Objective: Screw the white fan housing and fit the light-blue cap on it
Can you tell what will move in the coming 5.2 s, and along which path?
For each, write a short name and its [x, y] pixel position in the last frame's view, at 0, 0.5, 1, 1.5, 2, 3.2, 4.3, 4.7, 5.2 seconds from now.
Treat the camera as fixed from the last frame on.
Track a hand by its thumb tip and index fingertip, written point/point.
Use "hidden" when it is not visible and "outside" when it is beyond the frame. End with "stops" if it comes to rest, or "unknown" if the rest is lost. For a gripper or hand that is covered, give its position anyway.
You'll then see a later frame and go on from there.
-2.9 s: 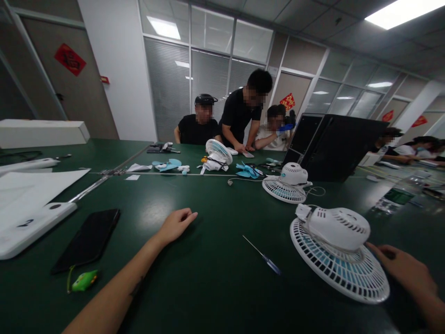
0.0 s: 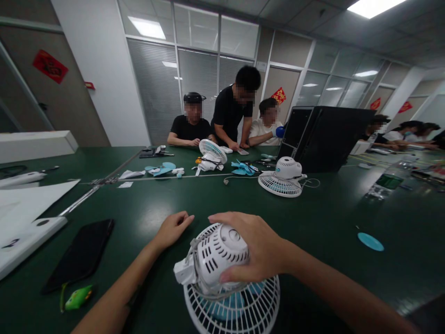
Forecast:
white desk fan: [228, 276] [229, 272] [229, 272] [229, 272] [229, 272] [229, 281] [231, 283] [232, 286] [235, 281]
light-blue round cap: [371, 241] [341, 243] [321, 244] [307, 244] [311, 248] hidden [306, 249] stops
purple-handled screwdriver: [273, 259] [273, 259] [273, 259] [273, 259] [273, 259] hidden hidden [282, 208] [246, 207]
left hand: [195, 216]/[185, 226] [196, 216]/[185, 227] [195, 217]/[185, 228] [195, 217]/[185, 228] [196, 217]/[185, 227] [249, 278]/[245, 238] [250, 293]/[243, 234] [261, 292]/[241, 236] [259, 284]/[244, 237]
right hand: [221, 279]/[208, 218] [339, 215]/[351, 211] unknown

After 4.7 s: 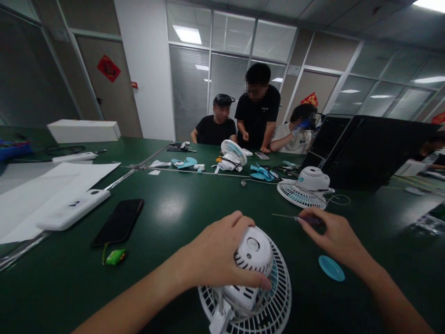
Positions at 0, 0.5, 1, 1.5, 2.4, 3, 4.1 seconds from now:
purple-handled screwdriver: [302, 219] [272, 206] [269, 207] [264, 203] [276, 230] [276, 216] [276, 226]
left hand: [276, 293]/[258, 237] [273, 286]/[261, 238] [272, 287]/[258, 245] [273, 284]/[262, 238] [269, 278]/[260, 243] [272, 283]/[260, 243] [273, 284]/[262, 234]
right hand: [298, 222]/[298, 222] [279, 198]/[270, 181] [271, 196]/[270, 183] [264, 188]/[263, 179] [272, 229]/[285, 205] [275, 219]/[280, 198] [274, 220]/[282, 201]

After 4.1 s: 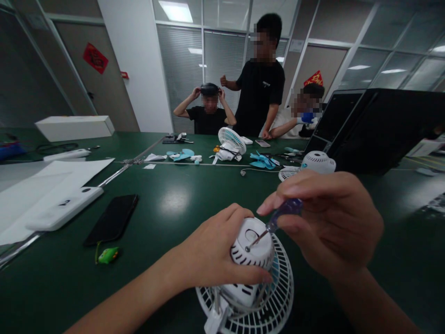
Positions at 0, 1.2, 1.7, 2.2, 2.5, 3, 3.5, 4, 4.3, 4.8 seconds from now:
purple-handled screwdriver: [275, 221] [272, 220] [270, 221] [268, 219] [269, 222] [271, 222] [271, 223] [272, 224] [303, 204] [286, 214]
left hand: [273, 284]/[261, 228] [252, 255]/[266, 225] [248, 248]/[264, 227] [252, 252]/[264, 225] [250, 253]/[263, 228] [251, 251]/[263, 228] [250, 251]/[264, 226] [251, 251]/[264, 227] [248, 254]/[263, 227] [247, 255]/[263, 227]
right hand: [272, 216]/[281, 192] [286, 214]/[271, 189] [281, 218]/[264, 189] [271, 215]/[261, 183] [272, 215]/[262, 185] [270, 217]/[259, 181] [265, 224]/[254, 187] [272, 219]/[259, 183] [292, 195]/[307, 163] [275, 204]/[274, 196]

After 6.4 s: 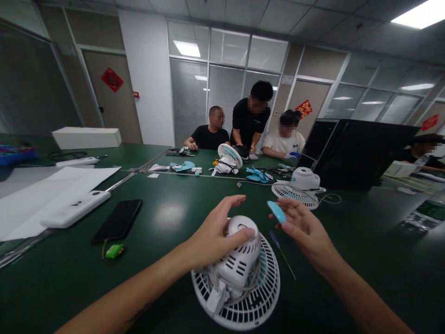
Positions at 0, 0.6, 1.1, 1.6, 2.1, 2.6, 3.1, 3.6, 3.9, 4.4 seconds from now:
light-blue round cap: [277, 212] [250, 220] [252, 219] [251, 220] [252, 232] [253, 234] [248, 238] [244, 241] stops
left hand: [253, 230]/[247, 200] [248, 224]/[252, 202] [247, 218]/[252, 212] [246, 220]/[252, 214] [243, 233]/[255, 233] [243, 232]/[252, 236] [248, 235]/[253, 223] [246, 238]/[261, 235] [251, 245]/[255, 230] [248, 238]/[264, 230]
right hand: [281, 220]/[280, 203] [251, 225]/[243, 221] [255, 217]/[249, 212] [239, 254]/[239, 216] [238, 254]/[241, 213] [237, 254]/[240, 214] stops

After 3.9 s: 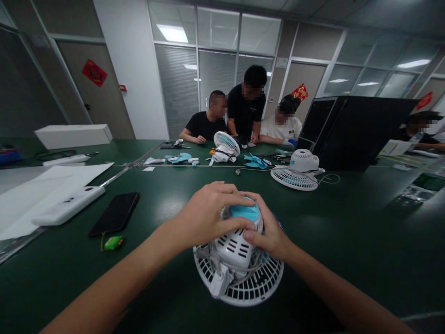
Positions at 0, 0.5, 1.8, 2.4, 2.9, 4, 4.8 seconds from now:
left hand: [253, 223]/[256, 208] [249, 215]/[265, 206] [251, 225]/[263, 191] [252, 221]/[258, 197] [251, 221]/[266, 201] [246, 214]/[263, 198] [254, 222]/[265, 205]
right hand: [241, 234]/[239, 195] [241, 235]/[240, 197] [242, 240]/[242, 195] [243, 240]/[243, 196] [242, 241]/[241, 196] [243, 243]/[242, 195] [244, 239]/[243, 194]

